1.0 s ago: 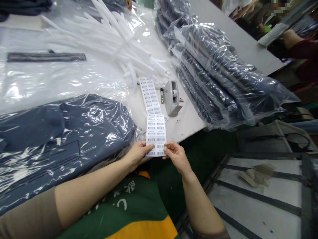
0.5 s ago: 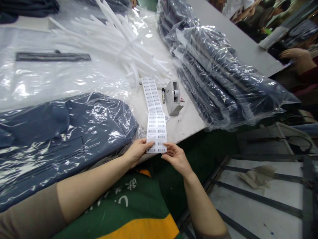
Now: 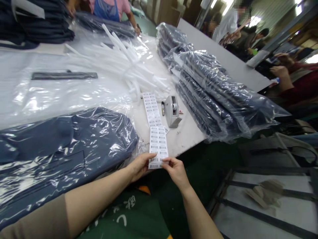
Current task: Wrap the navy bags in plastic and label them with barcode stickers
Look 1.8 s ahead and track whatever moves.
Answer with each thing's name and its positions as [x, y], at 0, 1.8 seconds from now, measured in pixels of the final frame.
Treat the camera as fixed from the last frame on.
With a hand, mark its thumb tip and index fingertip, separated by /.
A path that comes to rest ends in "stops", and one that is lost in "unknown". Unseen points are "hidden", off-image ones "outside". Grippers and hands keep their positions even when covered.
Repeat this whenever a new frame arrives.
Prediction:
strip of barcode stickers: [157, 131] [122, 126]
single barcode sticker: [162, 165] [71, 148]
left hand: [158, 155]/[162, 155] [86, 216]/[100, 198]
right hand: [161, 164]/[162, 160] [70, 145]/[78, 131]

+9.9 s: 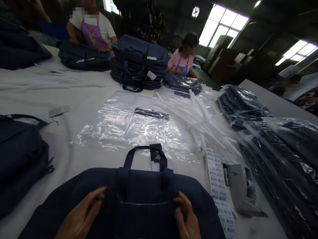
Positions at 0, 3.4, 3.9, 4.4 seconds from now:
navy bag with handles: [137, 206] [114, 213] [124, 203] [131, 195]
left hand: [99, 206]/[108, 189] [150, 184]/[149, 183] unknown

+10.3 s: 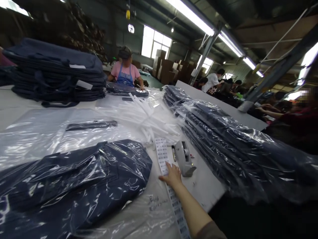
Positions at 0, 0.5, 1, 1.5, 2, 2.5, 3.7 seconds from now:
strip of barcode stickers: [168, 179] [171, 187] [171, 186] [171, 180] [177, 178] [170, 172] [164, 150]
right hand: [159, 178]/[166, 162] [168, 185]/[174, 167] [164, 181]/[172, 162] [163, 168]/[165, 154] [166, 165]/[166, 153] [164, 168]/[165, 157] [147, 130]/[148, 120]

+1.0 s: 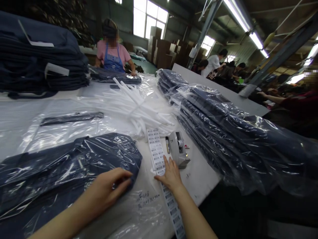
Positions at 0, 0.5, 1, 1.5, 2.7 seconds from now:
strip of barcode stickers: [163, 179] [164, 173] [171, 171] [163, 165] [157, 143]
left hand: [137, 179]/[140, 179] [157, 193]/[158, 176] [156, 168]/[158, 156] [148, 146]/[151, 143] [125, 114]/[126, 112]
right hand: [156, 176]/[165, 155] [155, 162]/[158, 146] [159, 159]/[160, 146] [156, 162]/[158, 149] [138, 121]/[138, 111]

